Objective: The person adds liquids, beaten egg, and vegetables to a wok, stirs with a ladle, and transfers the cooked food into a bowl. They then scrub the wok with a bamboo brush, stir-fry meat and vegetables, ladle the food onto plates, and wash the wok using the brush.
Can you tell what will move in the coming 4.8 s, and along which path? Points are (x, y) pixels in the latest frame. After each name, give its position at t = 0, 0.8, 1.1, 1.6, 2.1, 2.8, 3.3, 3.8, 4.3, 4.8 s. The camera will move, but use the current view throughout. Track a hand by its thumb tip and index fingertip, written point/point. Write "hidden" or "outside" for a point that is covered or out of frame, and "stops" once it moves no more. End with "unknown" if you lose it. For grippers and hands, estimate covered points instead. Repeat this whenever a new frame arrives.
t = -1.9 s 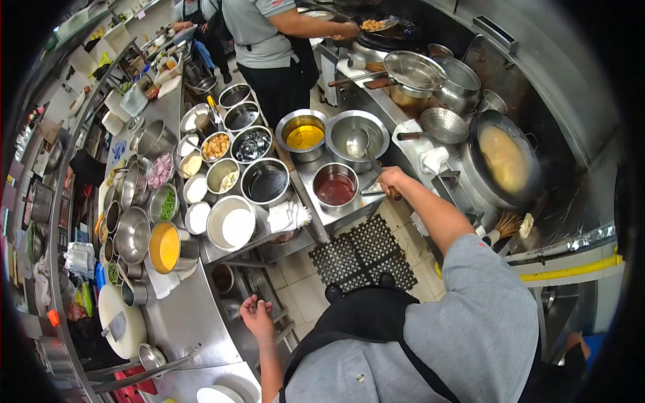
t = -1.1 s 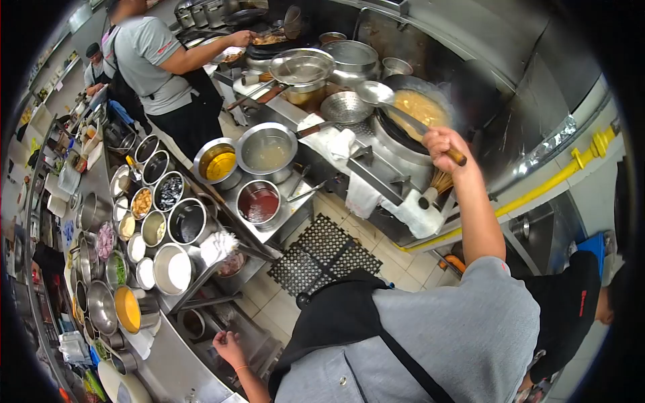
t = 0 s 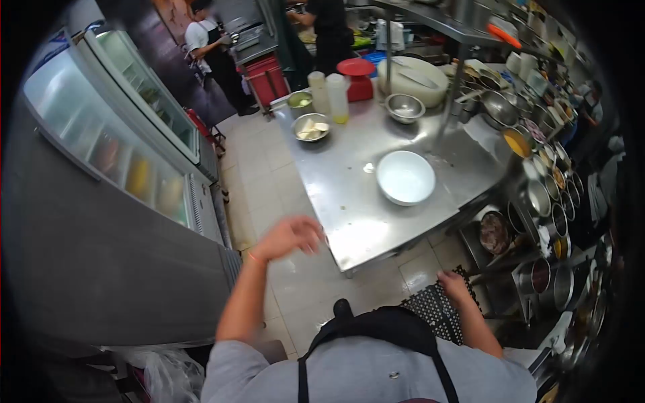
metal tasting spoon: hidden hidden hidden hidden hidden (233, 44) (250, 67) (269, 161) (436, 333) outside
left hand: (314, 236)/(320, 227) (205, 74)/(204, 66) (199, 67)/(199, 68) (227, 49)/(227, 51) (237, 43)/(241, 46) (233, 44)/(235, 44) (246, 67)/(247, 71) (281, 146)/(278, 148) (390, 303)/(402, 307) (424, 292)/(423, 285)
right hand: (439, 275)/(441, 272) (393, 221)/(391, 214) (385, 225)/(387, 227) (290, 135)/(291, 138) (267, 107)/(267, 110) (250, 141)/(249, 143) (219, 173)/(223, 178) (254, 180)/(257, 184) (275, 382)/(273, 376) outside

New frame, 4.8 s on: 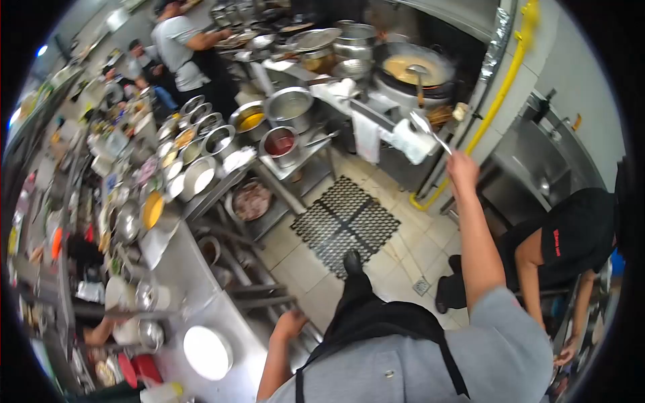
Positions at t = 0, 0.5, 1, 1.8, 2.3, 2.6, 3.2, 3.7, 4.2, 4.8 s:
long steel ladle with wooden handle: (419, 85) (419, 85) (419, 85) (419, 85) (419, 85) (419, 85) (419, 85) (419, 70) (357, 74) (217, 163)
metal tasting spoon: (431, 133) (404, 69) (392, 36) (305, 2) (202, 107) (218, 161) hidden hidden hidden hidden
left hand: (308, 318)/(302, 315) (294, 247)/(293, 250) (299, 198)/(299, 202) (316, 266)/(317, 270) (289, 288)/(287, 287) (299, 303)/(297, 299) (297, 284)/(300, 287) (296, 212)/(297, 216) (272, 206)/(275, 213) (197, 193)/(200, 199)
right hand: (452, 148)/(450, 155) (413, 67)/(414, 70) (409, 35)/(409, 37) outside (215, 73)/(218, 78) (229, 159)/(229, 162) (245, 172)/(248, 169) (421, 82)/(423, 86) (377, 94)/(377, 92) (234, 159)/(228, 153)

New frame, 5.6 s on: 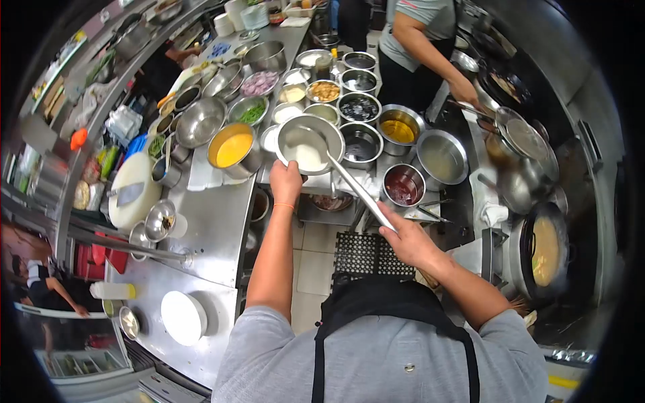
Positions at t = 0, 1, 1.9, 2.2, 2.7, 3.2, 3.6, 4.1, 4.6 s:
long steel ladle with wooden handle: (353, 183) (559, 287) (552, 274) (557, 270) (567, 261) (560, 282) (561, 276) (556, 270) (547, 275)
steel pot of white slurry: (309, 144) (565, 218) (593, 225) (602, 225) (602, 216) (599, 213) (596, 220) (593, 222) (562, 209)
left hand: (293, 159)/(294, 162) (570, 206)/(565, 202) (597, 213)/(595, 209) (607, 213)/(604, 207) (608, 203)/(602, 197) (604, 200)/(598, 195) (601, 209)/(596, 203) (599, 209)/(593, 203) (564, 195)/(559, 198)
right hand: (385, 226)/(384, 199) (548, 300)/(546, 301) (545, 281)/(549, 281) (551, 278)/(546, 278) (558, 273)/(560, 273) (552, 293)/(558, 289) (554, 285)/(552, 283) (549, 286)/(550, 284) (542, 290)/(541, 287)

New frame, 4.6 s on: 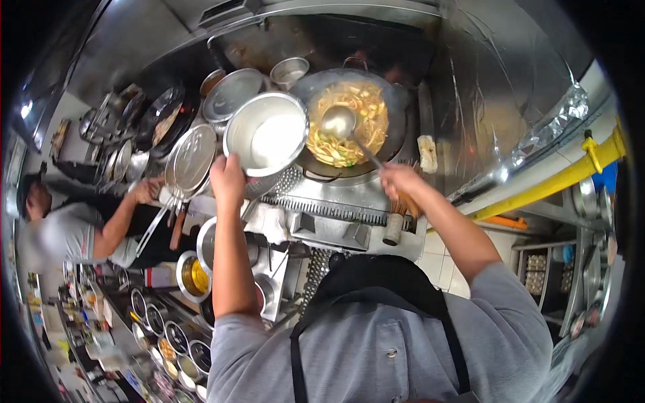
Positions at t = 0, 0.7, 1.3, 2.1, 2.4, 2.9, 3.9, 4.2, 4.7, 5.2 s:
long steel ladle with wooden handle: (365, 151) (351, 156) (357, 133) (375, 130) (341, 120) (371, 153) (244, 402) outside stops
black wok: (348, 123) (348, 123) (348, 123) (348, 123) (348, 123) (330, 136) (324, 213) stops
steel pot of white slurry: (266, 134) (223, 393) (220, 387) hidden hidden (219, 386) stops
folded white cloth: (270, 223) (270, 223) (270, 223) (260, 218) (301, 198) (328, 209) (311, 370) outside outside outside
left hand: (233, 156)/(239, 164) outside (220, 386)/(227, 399) (261, 210)/(263, 201) (296, 179)/(300, 181) (322, 192)/(329, 192) (311, 373)/(312, 367) outside outside outside
right hand: (381, 173)/(380, 164) (364, 171)/(367, 171) (370, 161)/(370, 157) (385, 166)/(388, 152) (364, 148)/(362, 127) (388, 206)/(395, 185) outside/(282, 398) outside outside outside

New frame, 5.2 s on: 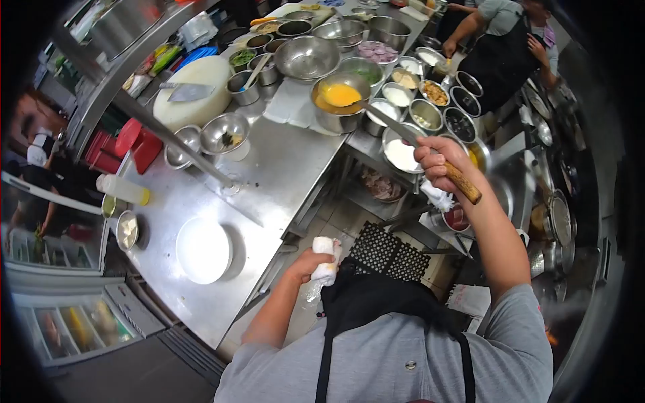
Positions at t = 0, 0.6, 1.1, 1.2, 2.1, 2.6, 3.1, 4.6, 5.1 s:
long steel ladle with wooden handle: (388, 120) (435, 191) (525, 346) (536, 360) (569, 353) (572, 360) (578, 347) (545, 340) (540, 354)
black wok: (529, 326) (529, 326) (529, 326) (529, 326) (548, 328) (540, 326) (542, 327) (536, 326) (536, 326)
folded white cloth: (324, 259) (341, 259) (441, 294) (470, 308) (526, 327) (519, 326) (525, 327) (546, 307) (549, 299)
left hand: (333, 257)/(337, 245) (345, 268)/(357, 247) (447, 292)/(449, 290) (475, 301)/(475, 306) (529, 328)/(528, 331) (524, 323)/(522, 328) (530, 325)/(527, 329) (546, 313)/(543, 315) (548, 303)/(545, 305)
right hand: (423, 138)/(428, 145) (471, 220)/(452, 215) (519, 388)/(515, 375) (522, 402)/(522, 387) (561, 366)/(560, 367) (564, 373)/(563, 373) (572, 358)/(570, 359) (533, 349)/(537, 350) (525, 364)/(530, 366)

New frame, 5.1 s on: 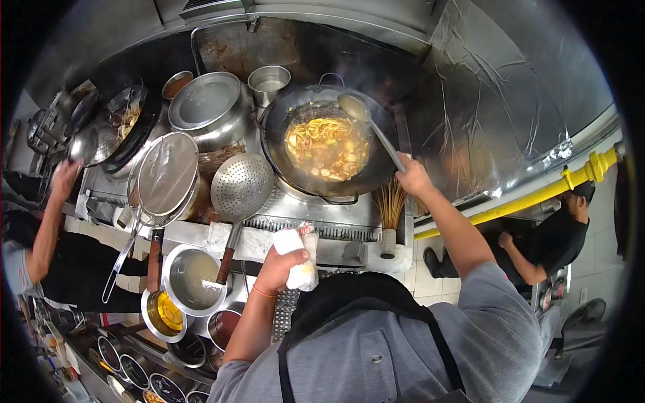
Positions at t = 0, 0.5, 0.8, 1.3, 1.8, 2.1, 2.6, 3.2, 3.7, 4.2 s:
long steel ladle with wooden handle: (381, 136) (392, 163) (370, 149) hidden hidden hidden hidden hidden hidden (381, 184)
folded white cloth: (297, 257) (288, 278) (307, 333) outside outside outside outside outside (316, 399) (330, 370)
handful of cut green onions: hidden hidden hidden hidden outside outside outside outside (312, 244) (335, 163)
left hand: (306, 254)/(306, 237) (297, 277)/(298, 255) (314, 329)/(303, 308) outside outside outside outside outside (317, 395)/(302, 394) (340, 367)/(327, 362)
right hand: (402, 172)/(402, 151) (405, 199)/(405, 179) (388, 191)/(390, 168) (315, 244)/(302, 229) outside outside outside outside (326, 236)/(314, 226) (348, 158)/(344, 146)

